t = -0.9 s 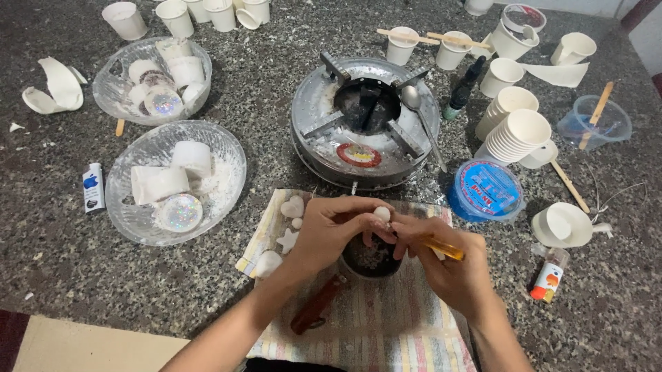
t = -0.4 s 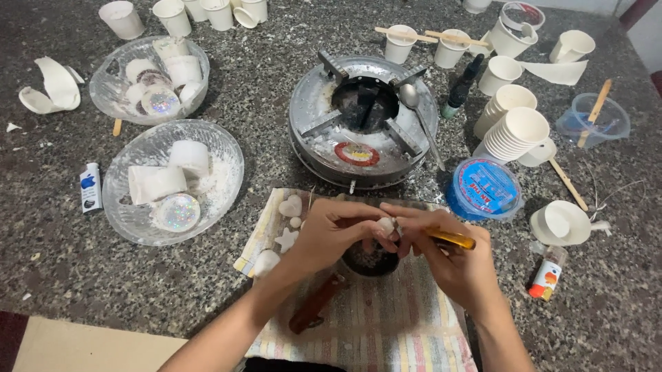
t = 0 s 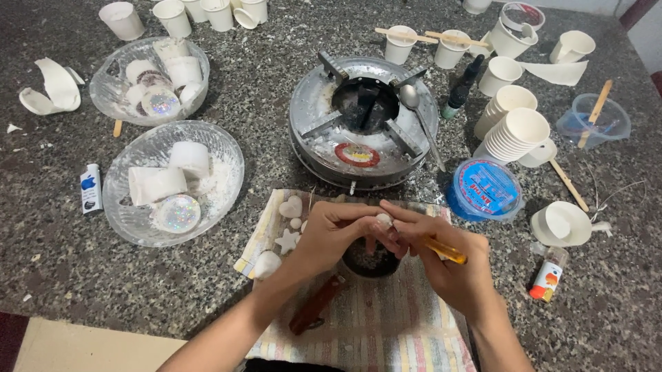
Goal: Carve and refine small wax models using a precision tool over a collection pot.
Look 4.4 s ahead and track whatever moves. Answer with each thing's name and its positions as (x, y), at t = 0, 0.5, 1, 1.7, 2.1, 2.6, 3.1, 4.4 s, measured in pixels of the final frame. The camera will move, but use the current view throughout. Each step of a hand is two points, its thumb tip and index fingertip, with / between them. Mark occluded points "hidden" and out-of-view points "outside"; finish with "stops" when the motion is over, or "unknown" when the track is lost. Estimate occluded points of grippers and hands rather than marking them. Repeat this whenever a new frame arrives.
orange-handled carving knife: (435, 246) (438, 248) (447, 233) (445, 236) (436, 239) (434, 241) (429, 245) (427, 248)
left hand: (381, 217)/(396, 216) (382, 224)/(393, 214) (387, 235)/(391, 209) (385, 224)/(390, 206) (382, 222)/(387, 205) (381, 221)/(387, 204) (382, 222)/(386, 206) (377, 218)/(385, 213)

